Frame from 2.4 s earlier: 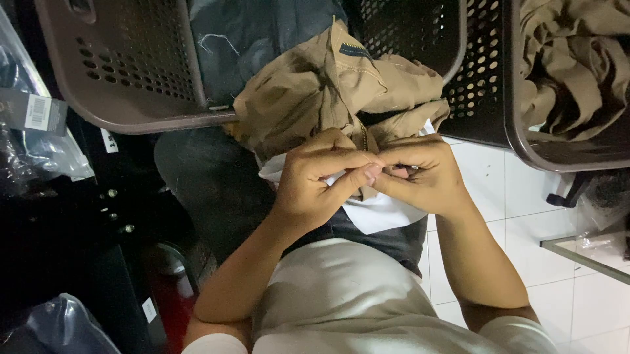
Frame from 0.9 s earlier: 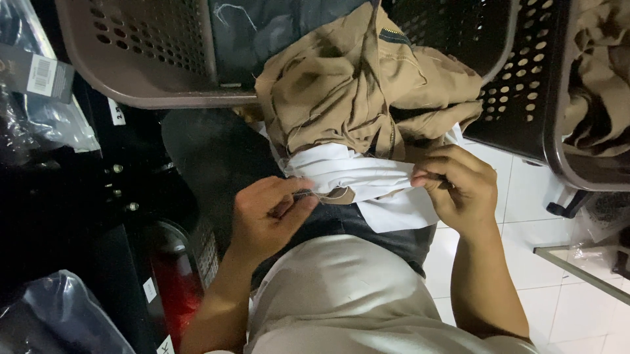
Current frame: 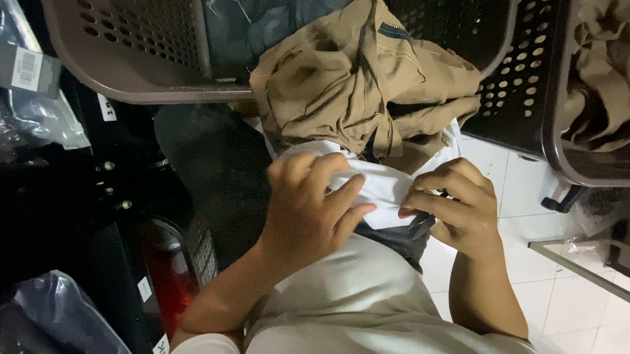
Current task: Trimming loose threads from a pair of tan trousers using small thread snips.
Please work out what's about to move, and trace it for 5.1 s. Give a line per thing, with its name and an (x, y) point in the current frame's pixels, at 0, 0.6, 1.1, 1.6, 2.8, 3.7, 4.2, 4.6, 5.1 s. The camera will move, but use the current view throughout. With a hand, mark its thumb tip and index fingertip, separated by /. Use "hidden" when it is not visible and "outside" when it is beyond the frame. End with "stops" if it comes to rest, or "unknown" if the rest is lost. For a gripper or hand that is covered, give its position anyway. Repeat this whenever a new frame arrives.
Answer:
small black thread snips: (427, 220) (447, 177) (452, 168) (456, 180) (383, 162) (349, 196) (349, 190) stops
left hand: (372, 201)/(360, 180) (339, 172)/(341, 169) (350, 190)/(338, 181) (331, 185)/(335, 171) (325, 185)/(322, 203) (341, 193)/(327, 214) (339, 192)/(339, 210) stops
right hand: (398, 209)/(403, 202) (429, 151)/(423, 163) (429, 141)/(426, 156) (436, 144)/(429, 167) (356, 164)/(356, 171) (356, 199)/(350, 183) (358, 187)/(350, 181) (362, 185)/(354, 177) (365, 186)/(356, 178)

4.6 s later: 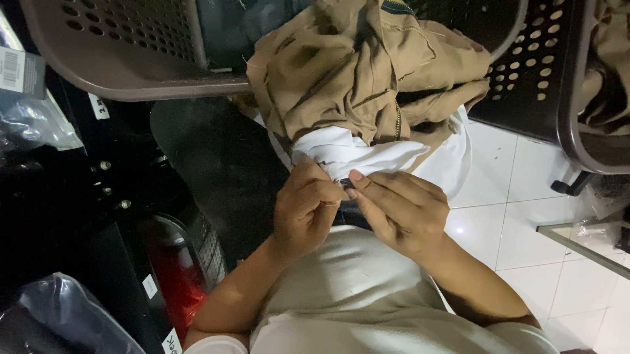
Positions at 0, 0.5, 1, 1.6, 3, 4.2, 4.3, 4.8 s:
tan trousers with white pocket lining: (366, 94) (367, 96) (369, 96) (370, 96) (371, 98) (370, 103) stops
small black thread snips: (349, 185) (350, 187) (349, 185) (350, 187) (433, 191) (495, 143) (495, 143) (503, 137)
left hand: (339, 188)/(339, 208) (339, 187)/(337, 210) (342, 189)/(345, 208) (339, 190)/(339, 213) (341, 184)/(328, 204) (348, 171)/(345, 170) (308, 171)/(304, 167) (271, 163)/(248, 140)
right hand: (361, 182)/(352, 173) (364, 182)/(353, 174) (362, 180)/(353, 179) (360, 185)/(351, 180) (398, 175)/(413, 171) (467, 128)/(456, 141) (467, 127)/(454, 140) (471, 128)/(467, 126)

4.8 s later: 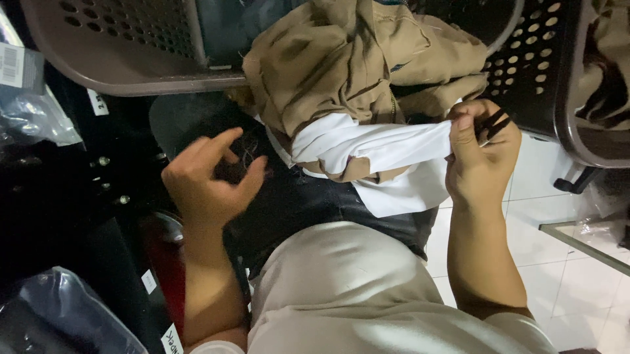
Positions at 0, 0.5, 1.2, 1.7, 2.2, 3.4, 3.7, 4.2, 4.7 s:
small black thread snips: (492, 126) (489, 132) (404, 163) (423, 149) (410, 170) (422, 152) (419, 163) (428, 143) (352, 170)
left hand: (262, 155)/(238, 132) (366, 159)/(364, 142) (369, 142)/(374, 142) (340, 117)/(348, 120) (129, 92)/(111, 79) (336, 194)/(341, 206) (362, 175)/(316, 167) (349, 178)/(308, 159) (320, 170)/(323, 175)
right hand: (460, 117)/(457, 116) (458, 110)/(455, 121) (364, 156)/(397, 149) (398, 145)/(404, 146) (381, 166)/(396, 159) (391, 137)/(402, 138) (385, 141)/(392, 144) (376, 137)/(410, 102) (359, 171)/(356, 156)

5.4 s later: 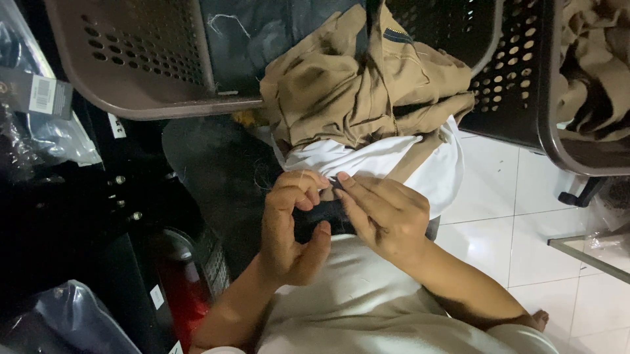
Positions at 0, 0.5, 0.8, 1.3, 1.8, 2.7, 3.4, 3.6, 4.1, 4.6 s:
small black thread snips: (338, 184) (334, 187) (331, 186) (333, 187) (444, 195) (378, 230) (392, 190) (397, 192) (393, 190) (390, 183)
left hand: (329, 222)/(315, 209) (327, 227)/(313, 210) (319, 228)/(303, 212) (317, 228)/(300, 208) (167, 159)/(167, 147) (333, 186)/(334, 180) (340, 167)/(342, 176) (346, 172)/(343, 173) (351, 180)/(353, 183) (337, 166)/(341, 174)
right hand: (346, 185)/(337, 173) (341, 184)/(332, 177) (340, 186)/(333, 176) (343, 184)/(337, 183) (415, 177)/(420, 178) (354, 190)/(352, 194) (359, 188)/(362, 192) (367, 185)/(370, 190) (368, 180)/(366, 192) (371, 176)/(367, 191)

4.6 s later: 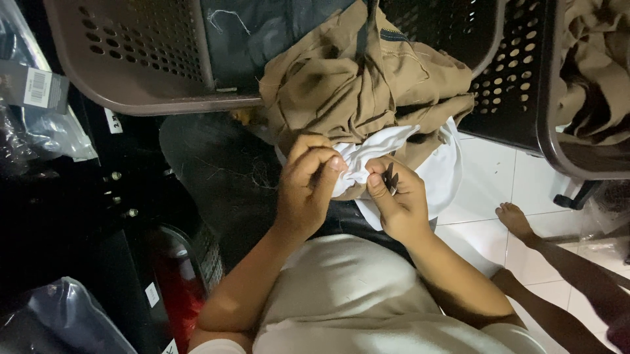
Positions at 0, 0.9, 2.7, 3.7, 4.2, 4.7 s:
small black thread snips: (390, 179) (415, 181) (572, 290) (345, 204) (343, 207) (448, 169)
left hand: (339, 161)/(342, 170) (376, 187)/(379, 185) (344, 178)/(345, 179) (317, 219)/(320, 213) (324, 238)/(330, 238) (319, 213)/(329, 206)
right hand: (372, 172)/(367, 187) (384, 162)/(384, 162) outside/(612, 214) (354, 205)/(348, 194) (355, 205)/(350, 206) (401, 149)/(432, 172)

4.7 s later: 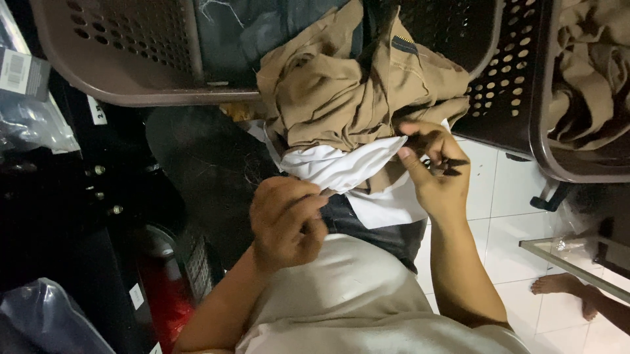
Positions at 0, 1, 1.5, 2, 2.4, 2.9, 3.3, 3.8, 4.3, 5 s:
tan trousers with white pocket lining: (360, 108) (368, 111) (372, 112) (363, 116) (358, 115) (364, 113) (356, 117) (349, 120) (345, 122) (336, 124)
small black thread snips: (447, 166) (464, 233) (474, 211) (397, 211) (401, 199) (399, 209) (421, 218) (404, 222) (372, 231) (366, 242)
left hand: (319, 208)/(329, 201) (357, 215)/(347, 182) (317, 173)/(316, 187) (325, 135)/(339, 136) (309, 166)/(315, 138) (289, 193)/(325, 181) (323, 214)/(319, 177) (324, 212)/(314, 172) (331, 229)/(315, 163) (337, 227)/(330, 190)
right hand: (400, 145)/(431, 169) (418, 190)/(444, 227) (407, 178)/(442, 209) (342, 228)/(380, 226) (344, 207)/(383, 216) (336, 223)/(379, 227) (355, 218)/(398, 230) (346, 226)/(388, 238) (380, 226)/(359, 236) (370, 238)/(363, 256)

